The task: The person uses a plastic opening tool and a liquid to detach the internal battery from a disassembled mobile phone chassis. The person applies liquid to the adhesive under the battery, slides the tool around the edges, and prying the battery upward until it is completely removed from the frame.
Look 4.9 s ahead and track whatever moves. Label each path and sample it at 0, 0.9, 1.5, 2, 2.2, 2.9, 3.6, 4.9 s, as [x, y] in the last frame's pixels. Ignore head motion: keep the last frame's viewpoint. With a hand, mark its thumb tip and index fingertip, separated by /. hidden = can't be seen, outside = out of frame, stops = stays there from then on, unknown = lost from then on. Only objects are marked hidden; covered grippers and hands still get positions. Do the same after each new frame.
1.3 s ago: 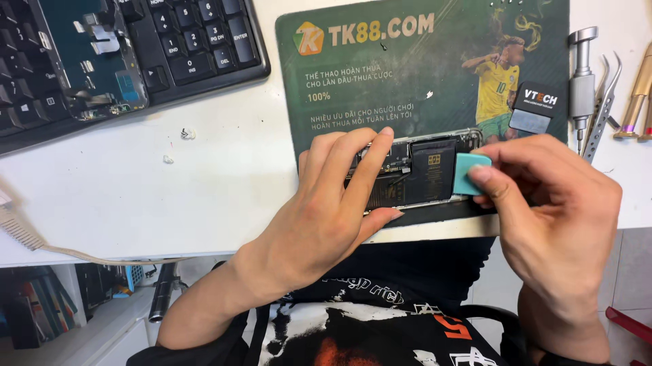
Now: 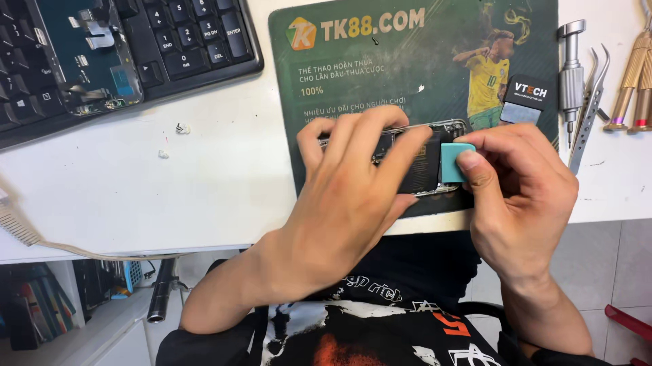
teal pry tool with metal blade: [455, 163] [450, 166] [453, 166] [489, 152] [485, 148] hidden hidden [500, 143]
black L-shaped phone battery: [416, 171] [407, 172] [409, 173] [413, 172] [416, 176] [397, 181] stops
open phone chassis: [389, 163] [382, 165] [382, 164] [379, 166] [382, 169] [373, 177] stops
left hand: [399, 189]/[418, 137] [409, 197]/[409, 138] [410, 201]/[413, 133] [411, 202]/[406, 137] [411, 206]/[408, 142] [359, 217]/[365, 146] [361, 214]/[346, 142] [359, 211]/[349, 141]
right hand: [464, 148]/[457, 147] [456, 150]/[451, 153] [456, 151]/[450, 153] [491, 141]/[507, 114] [493, 136]/[504, 116] [421, 165]/[428, 156] [417, 165]/[431, 150] [418, 170]/[438, 150]

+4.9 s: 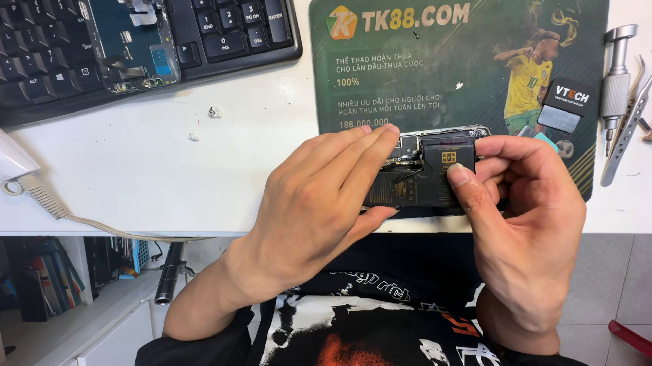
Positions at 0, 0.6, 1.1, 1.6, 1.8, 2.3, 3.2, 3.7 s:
black L-shaped phone battery: [432, 180] [429, 187] [411, 191] [420, 192] [429, 196] [446, 196] [487, 202] [562, 212]
right hand: [452, 169]/[475, 150] [442, 176]/[485, 121] [411, 185]/[429, 123] [429, 185]/[441, 114] [445, 193]/[456, 119] [464, 193]/[485, 121] [516, 199]/[557, 109] [609, 271]/[589, 211]

